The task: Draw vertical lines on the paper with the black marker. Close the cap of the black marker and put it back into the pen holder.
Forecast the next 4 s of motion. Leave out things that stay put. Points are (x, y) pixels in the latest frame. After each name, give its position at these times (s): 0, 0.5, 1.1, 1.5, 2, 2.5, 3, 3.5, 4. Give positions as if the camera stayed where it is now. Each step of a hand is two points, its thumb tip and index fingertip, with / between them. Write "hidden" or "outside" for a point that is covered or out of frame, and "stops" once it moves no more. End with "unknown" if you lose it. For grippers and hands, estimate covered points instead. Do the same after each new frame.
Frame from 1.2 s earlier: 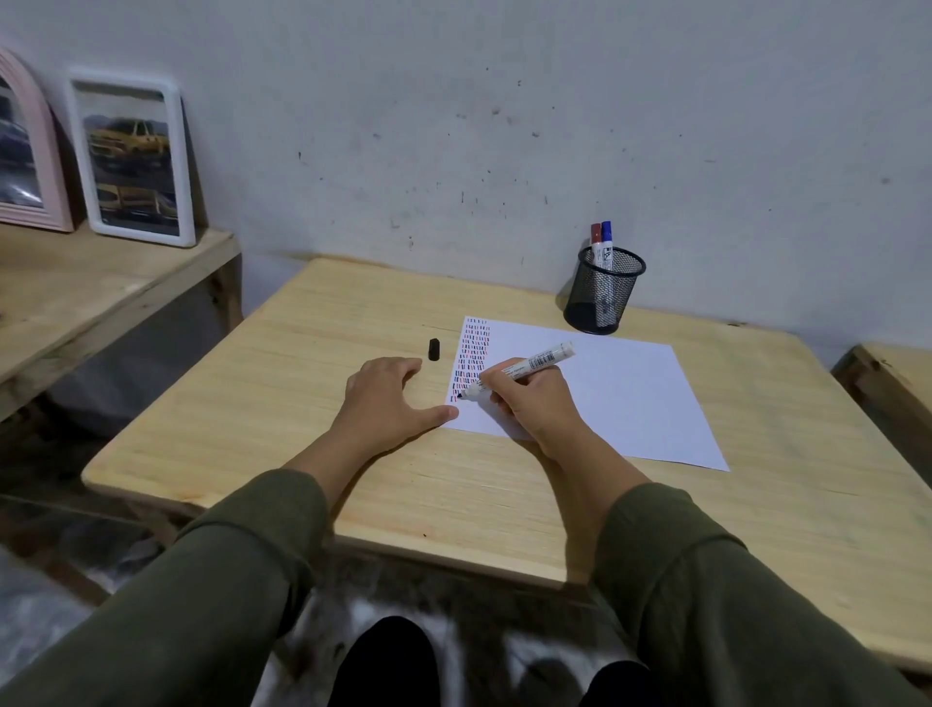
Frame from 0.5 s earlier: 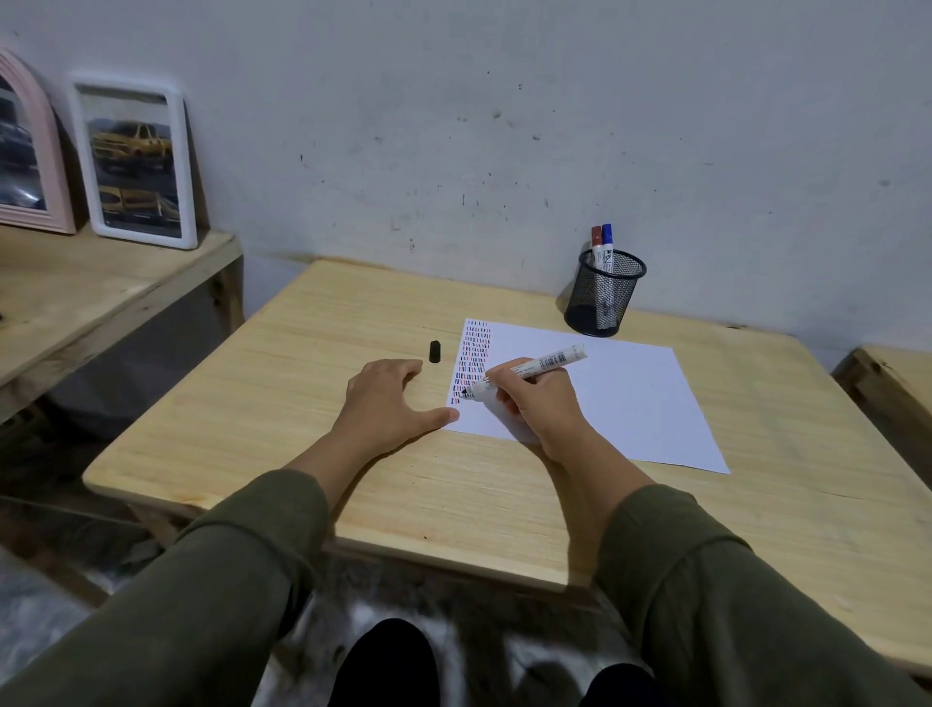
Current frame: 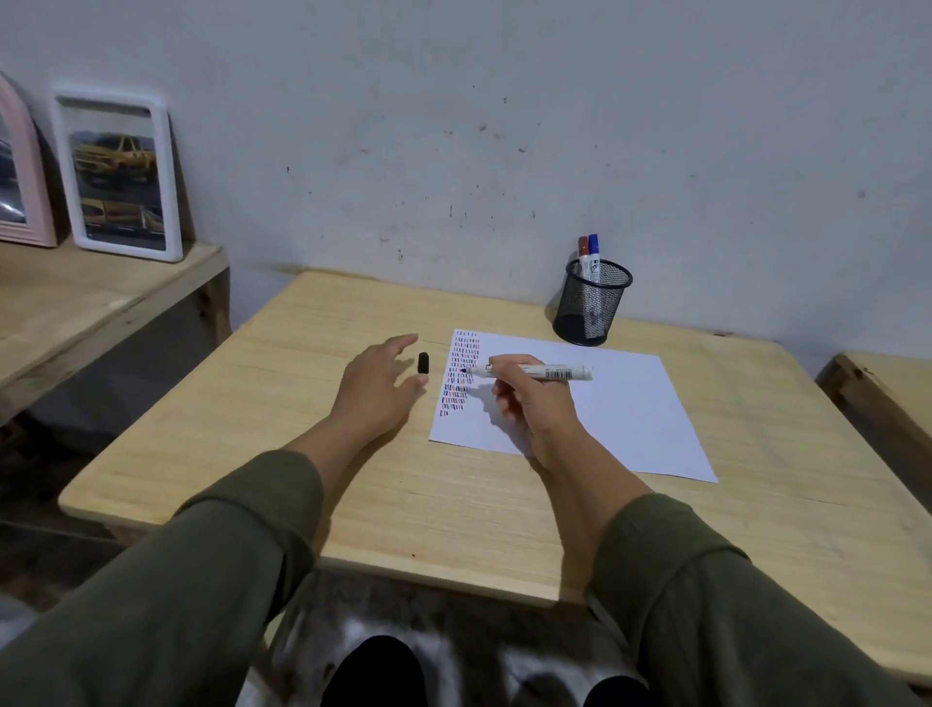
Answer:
white-barreled black marker: (529, 372) (596, 328) (649, 312) (667, 302) (670, 300) (643, 292) (638, 253) (615, 230) (588, 276)
black marker cap: (424, 363) (476, 322) (563, 297) (576, 301) (586, 298) (572, 282) (627, 195) (625, 186) (590, 241)
left hand: (425, 374)/(415, 335) (461, 315)/(474, 309) (551, 288)/(559, 288) (573, 283)/(578, 301) (583, 286)/(592, 289) (564, 280)/(580, 273) (592, 230)/(596, 213) (589, 273)/(577, 249) (588, 276)/(578, 260)
right hand: (494, 368)/(490, 367) (561, 317)/(557, 313) (613, 302)/(613, 302) (624, 297)/(625, 297) (628, 295)/(627, 295) (651, 275)/(609, 274) (631, 245)/(631, 218) (604, 232)/(628, 161) (585, 259)/(582, 227)

